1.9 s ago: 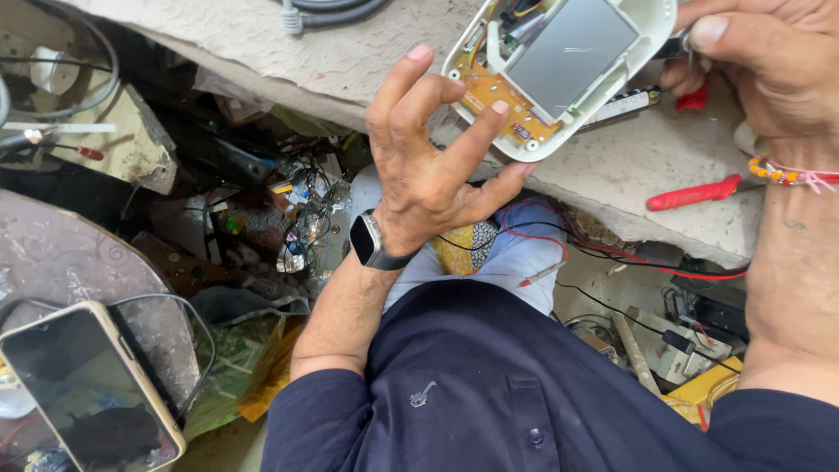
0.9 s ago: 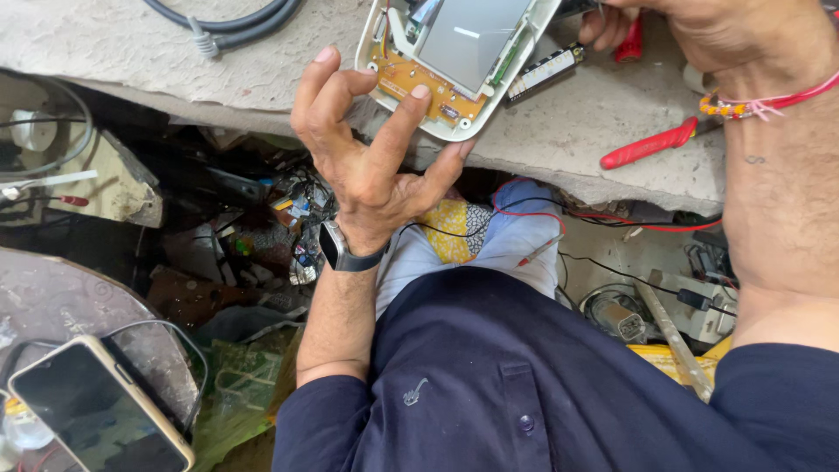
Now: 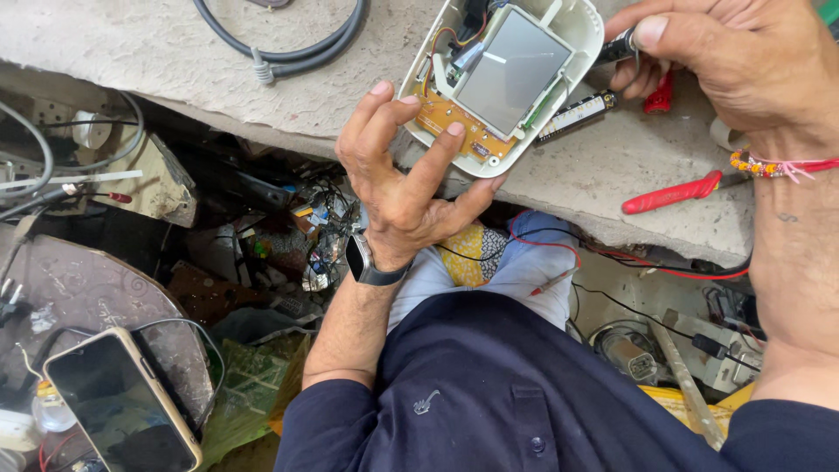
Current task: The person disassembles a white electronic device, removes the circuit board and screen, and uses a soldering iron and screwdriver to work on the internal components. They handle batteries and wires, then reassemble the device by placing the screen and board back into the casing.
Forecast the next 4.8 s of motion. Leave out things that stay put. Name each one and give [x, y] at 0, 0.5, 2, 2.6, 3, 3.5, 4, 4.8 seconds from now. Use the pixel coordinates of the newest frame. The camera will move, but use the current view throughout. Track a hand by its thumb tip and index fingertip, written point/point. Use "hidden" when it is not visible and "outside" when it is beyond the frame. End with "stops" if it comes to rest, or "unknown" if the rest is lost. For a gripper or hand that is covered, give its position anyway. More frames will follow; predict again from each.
open white device with LCD screen and circuit board: [503, 73] [511, 79] [514, 73] [518, 72] [521, 76] [520, 95] [520, 82] [523, 83]
black cylindrical battery: [616, 49] [626, 58] [624, 51] [621, 51] [628, 45] [619, 61] [656, 42] [644, 52]
left hand: [498, 167]/[460, 129] [497, 176]/[458, 129] [466, 165]/[445, 139] [470, 157]/[442, 150] [465, 160]/[442, 147] [468, 171]/[442, 150] [471, 175]/[447, 132] [477, 180]/[454, 137]
right hand: [649, 29]/[614, 33] [656, 35]/[621, 34] [653, 31]/[622, 29] [652, 30]/[621, 28] [661, 31]/[635, 41] [650, 46]/[630, 56] [660, 47]/[650, 64] [669, 40]/[659, 65]

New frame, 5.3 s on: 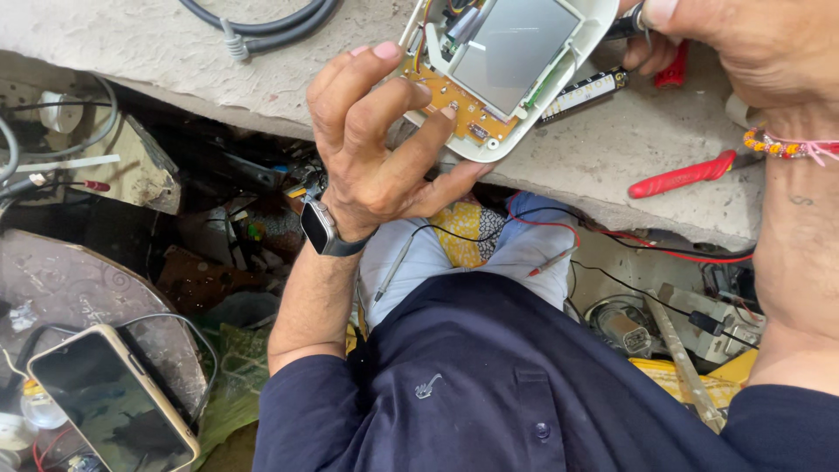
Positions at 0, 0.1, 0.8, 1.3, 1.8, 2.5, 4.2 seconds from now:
black cylindrical battery: [625, 25] [623, 25] [620, 26] [625, 27] [618, 31] [640, 41] hidden
black cylindrical battery with white label: [582, 96] [582, 96] [582, 96] [582, 96] [582, 96] hidden [603, 157]
left hand: [486, 165]/[446, 116] [491, 168]/[447, 116] [488, 168]/[447, 119] [486, 165]/[448, 121] [500, 181]/[461, 140] [662, 109]/[642, 56] [612, 180]/[608, 150]
right hand: [654, 4]/[628, 7] [650, 5]/[628, 9] outside/[625, 1] outside/[614, 9] [663, 7]/[612, 12] [678, 30]/[619, 27] unknown

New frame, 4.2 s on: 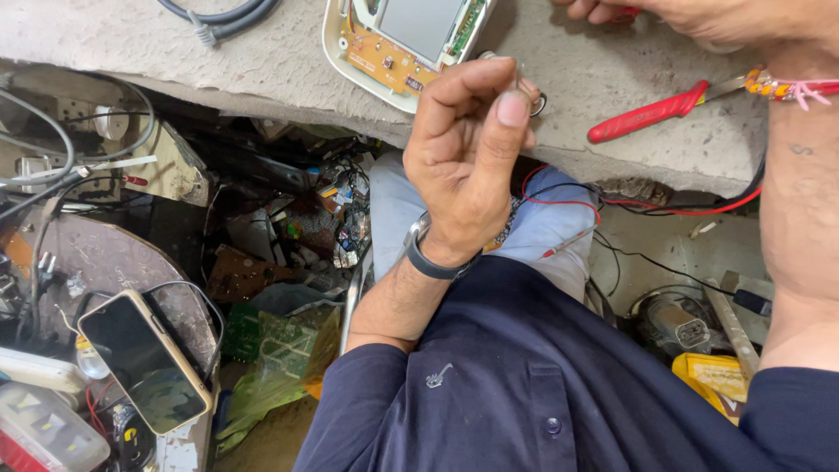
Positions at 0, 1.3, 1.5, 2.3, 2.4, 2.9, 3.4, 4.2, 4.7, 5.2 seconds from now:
black cylindrical battery: hidden outside outside [567, 3] outside outside outside outside outside outside
left hand: [515, 105]/[508, 76] [584, 31]/[569, 18] [586, 33]/[573, 34] [588, 42]/[574, 31] [594, 52]/[573, 28] [588, 40]/[576, 32] [578, 30]/[564, 40] [584, 33]/[569, 46] [589, 36]/[574, 50] [590, 36]/[576, 50]

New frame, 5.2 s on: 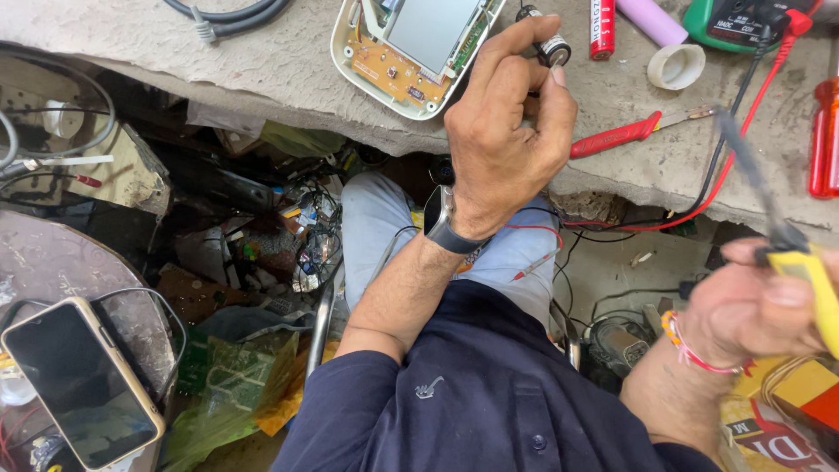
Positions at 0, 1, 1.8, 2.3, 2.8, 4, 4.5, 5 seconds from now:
open white device with LCD screen and circuit board: [419, 29] [419, 29] [419, 29] [419, 29] [419, 29] [407, 29] [405, 31] [372, 29]
black cylindrical battery: [544, 37] [539, 35] [539, 36] [527, 37] [493, 18] stops
yellow-handled soldering iron: [794, 260] [676, 178] [700, 176] hidden hidden hidden hidden hidden
left hand: [555, 72]/[544, 83] [548, 76]/[538, 84] [550, 75]/[539, 84] [567, 79]/[551, 69] [469, 155]/[457, 143] [369, 111]/[322, 71] [380, 112]/[328, 73] [375, 115]/[322, 81]
right hand: [801, 296]/[804, 266] [683, 201]/[706, 175] [708, 205]/[726, 177] outside unknown

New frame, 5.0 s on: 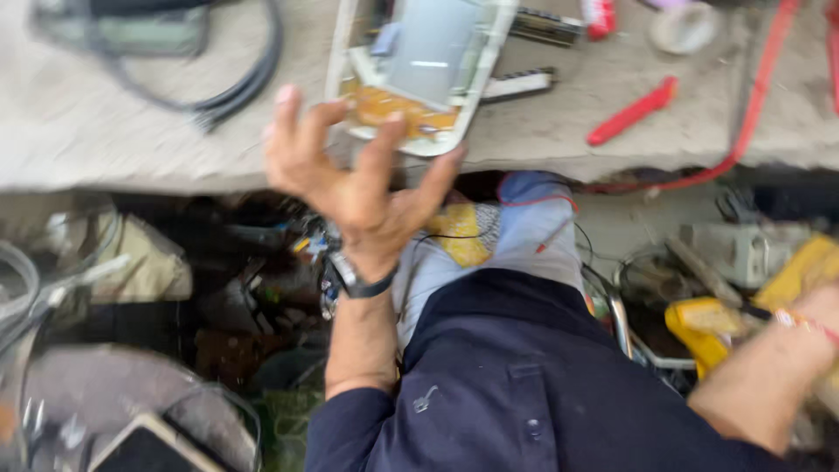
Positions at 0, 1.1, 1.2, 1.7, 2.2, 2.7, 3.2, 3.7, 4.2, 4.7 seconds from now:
open white device with LCD screen and circuit board: [419, 55] [452, 31] [441, 31] [427, 22] [425, 22] [426, 26] [431, 24] [439, 28] [446, 37] [460, 37]
yellow-handled soldering iron: hidden hidden hidden hidden hidden hidden hidden hidden [825, 201] [803, 196]
left hand: [451, 142]/[401, 124] [484, 119]/[422, 89] [476, 121]/[414, 95] [450, 115]/[395, 96] [447, 116]/[392, 98] [448, 116]/[392, 98] [450, 115]/[389, 97] [447, 117]/[389, 99] [446, 120]/[387, 100] [433, 128]/[392, 96]
right hand: outside [814, 221]/[771, 232] [810, 212]/[768, 227] [794, 182]/[778, 156] [786, 117]/[757, 127] [792, 112]/[765, 122] [807, 113]/[766, 129] [806, 111]/[767, 131] [795, 107]/[767, 117] [786, 103]/[775, 109]

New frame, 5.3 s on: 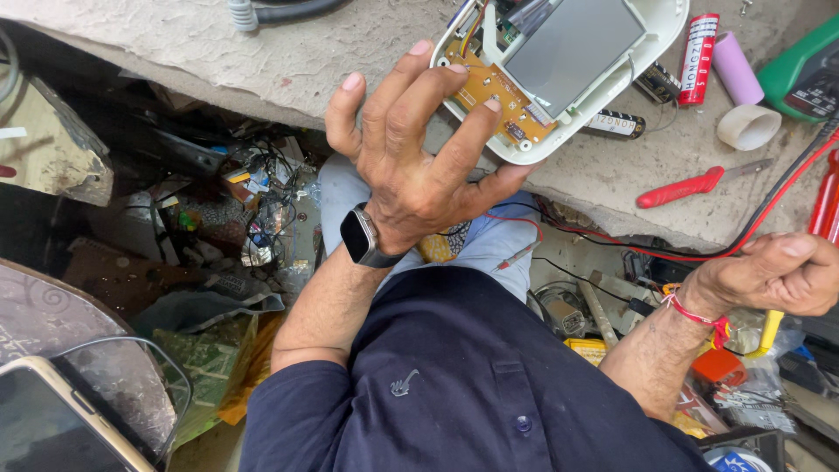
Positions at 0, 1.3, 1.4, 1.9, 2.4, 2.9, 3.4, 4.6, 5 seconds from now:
right hand: [802, 242]/[785, 239] [805, 249]/[770, 261] [803, 247]/[775, 255] [802, 240]/[783, 247] [800, 236]/[790, 244] [800, 238]/[791, 243] [799, 237]/[787, 246] [793, 233]/[782, 248] [794, 229]/[779, 250]

